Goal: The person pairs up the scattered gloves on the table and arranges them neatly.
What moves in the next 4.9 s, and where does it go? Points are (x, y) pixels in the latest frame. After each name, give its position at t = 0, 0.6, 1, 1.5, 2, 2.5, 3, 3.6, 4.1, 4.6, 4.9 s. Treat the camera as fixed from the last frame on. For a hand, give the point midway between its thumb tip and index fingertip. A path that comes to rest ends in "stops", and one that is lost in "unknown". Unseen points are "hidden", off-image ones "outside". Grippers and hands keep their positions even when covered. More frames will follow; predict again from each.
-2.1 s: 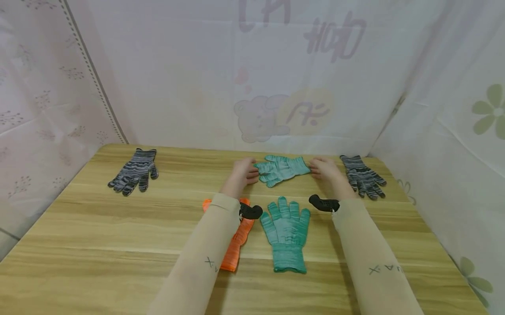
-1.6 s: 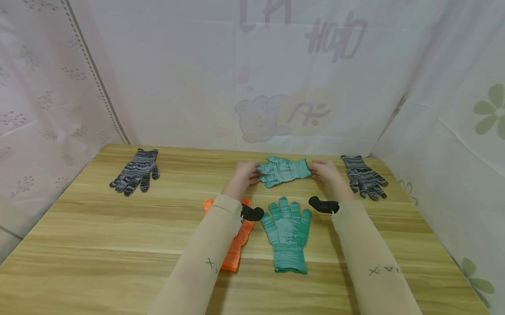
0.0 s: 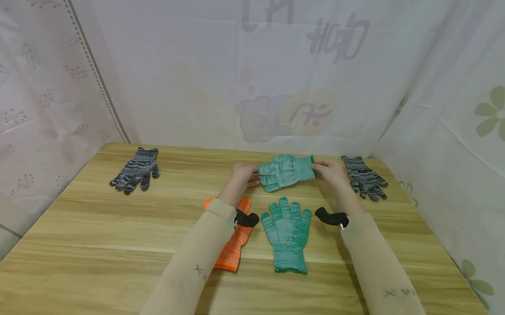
green knit glove: (286, 171) (290, 171) (292, 172) (294, 175) (295, 177) (296, 179) (297, 181) (298, 181) (296, 183) (290, 187) (281, 185)
left hand: (267, 168) (271, 164) (274, 164) (273, 168) (272, 172) (272, 175) (274, 179) (281, 186) (288, 188) (286, 182) (284, 177)
right hand: (321, 163) (326, 162) (329, 162) (332, 167) (333, 167) (333, 167) (334, 167) (332, 168) (325, 173) (314, 185) (306, 195)

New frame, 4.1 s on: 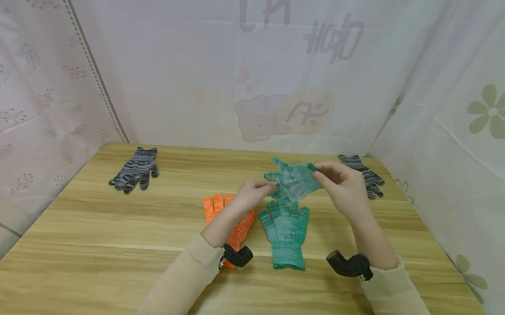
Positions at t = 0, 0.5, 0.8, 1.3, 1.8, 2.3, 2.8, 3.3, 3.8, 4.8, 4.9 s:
green knit glove: (294, 181) (288, 184) (279, 183) (276, 186) (278, 187) (279, 190) (280, 190) (283, 190) (285, 193) (290, 201) (289, 203)
left hand: (286, 186) (284, 180) (282, 175) (281, 181) (283, 184) (283, 183) (283, 182) (286, 184) (288, 187) (285, 182) (285, 182)
right hand: (322, 170) (311, 182) (304, 193) (294, 209) (293, 215) (303, 193) (311, 179) (307, 181) (308, 181) (314, 186) (315, 187)

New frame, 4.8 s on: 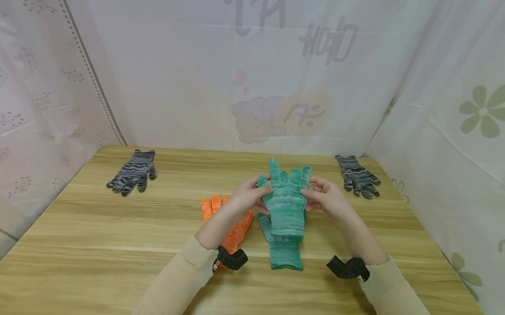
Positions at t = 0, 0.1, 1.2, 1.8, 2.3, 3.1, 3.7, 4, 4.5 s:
green knit glove: (286, 201) (286, 203) (287, 225) (285, 227) (285, 226) (284, 230) stops
left hand: (282, 182) (282, 183) (281, 203) (278, 206) (278, 205) (275, 210) (274, 215) (275, 212) (273, 207)
right hand: (310, 187) (311, 188) (314, 212) (312, 209) (310, 212) (308, 220) stops

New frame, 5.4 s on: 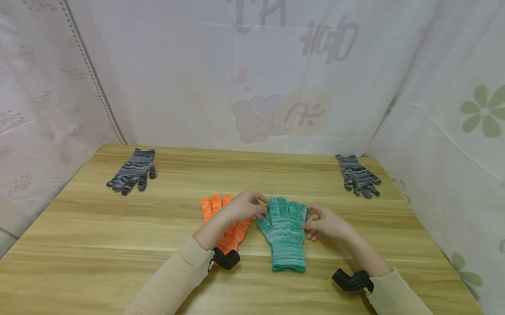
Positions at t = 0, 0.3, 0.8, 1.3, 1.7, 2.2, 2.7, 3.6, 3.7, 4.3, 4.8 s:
left hand: (277, 205) (279, 202) (282, 201) (282, 202) (280, 208) (283, 216) (281, 218) (285, 229) (286, 237) (288, 262) (286, 267)

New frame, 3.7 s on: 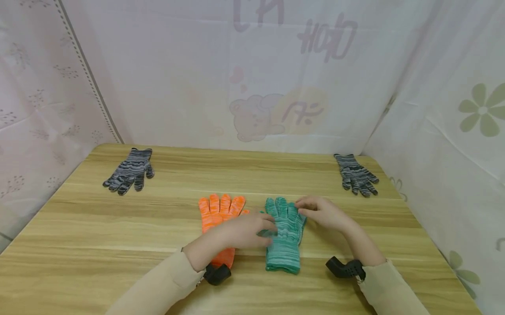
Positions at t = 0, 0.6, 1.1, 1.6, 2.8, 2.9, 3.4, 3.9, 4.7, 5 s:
left hand: (284, 237) (287, 261) (285, 267) (285, 271) stops
right hand: (304, 208) (303, 211) (304, 210) (305, 211) (293, 200) (293, 201) (294, 202) (290, 202) (288, 206) (289, 207)

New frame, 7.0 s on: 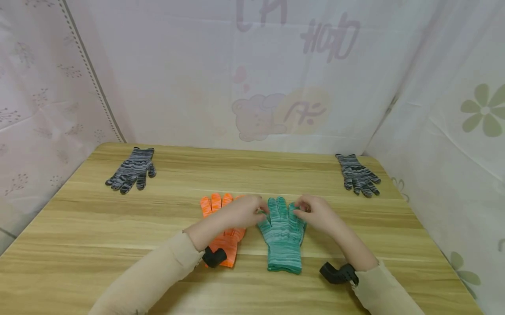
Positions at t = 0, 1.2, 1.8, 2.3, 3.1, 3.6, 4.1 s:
right hand: (303, 210) (313, 226) (311, 231) stops

